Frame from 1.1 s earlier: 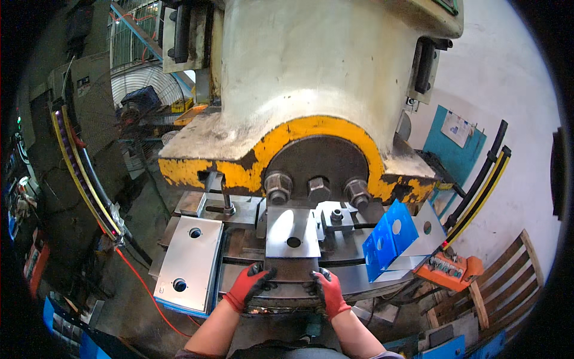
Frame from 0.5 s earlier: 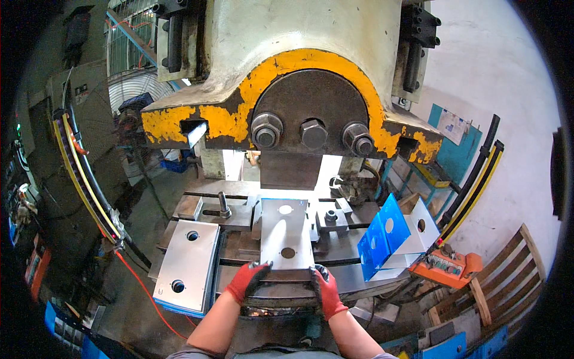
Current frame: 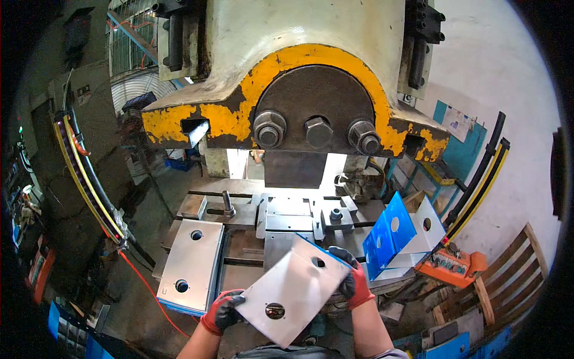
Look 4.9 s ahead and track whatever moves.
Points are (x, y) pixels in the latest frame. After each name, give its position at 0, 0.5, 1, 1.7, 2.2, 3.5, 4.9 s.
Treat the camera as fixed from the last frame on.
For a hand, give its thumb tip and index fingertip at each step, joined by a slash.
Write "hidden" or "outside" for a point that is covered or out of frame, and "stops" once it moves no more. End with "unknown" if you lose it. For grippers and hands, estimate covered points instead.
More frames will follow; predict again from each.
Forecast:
blue and silver sheet metal bracket with holes: (292, 287) (294, 254) (290, 242) (288, 224) (291, 224) (288, 224) (436, 217)
left hand: (240, 297)/(249, 294) (261, 282)/(260, 266) (265, 278)/(259, 262) (269, 252)/(274, 253) (271, 246)/(275, 250) (266, 250)/(251, 245) (287, 305)/(300, 304)
right hand: (340, 262)/(334, 252) (324, 282)/(332, 264) (310, 274)/(319, 265) (307, 254)/(332, 241) (317, 247)/(315, 252) (313, 248)/(311, 252) (442, 236)/(440, 242)

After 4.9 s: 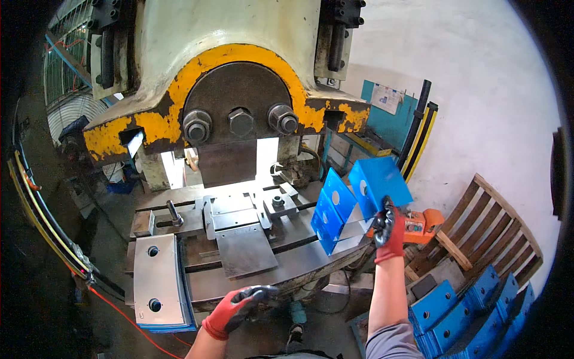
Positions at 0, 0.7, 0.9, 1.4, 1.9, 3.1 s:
blue and silver sheet metal bracket with holes: (378, 185) (353, 188) (353, 188) (351, 187) (357, 190) (341, 186)
left hand: (257, 295)/(270, 292) (219, 351)/(225, 346) (243, 353)/(251, 347) outside outside outside
right hand: (388, 200)/(387, 207) (362, 217)/(361, 215) (339, 257)/(350, 244) (337, 221)/(345, 209) (341, 224)/(352, 211) (323, 234)/(328, 224)

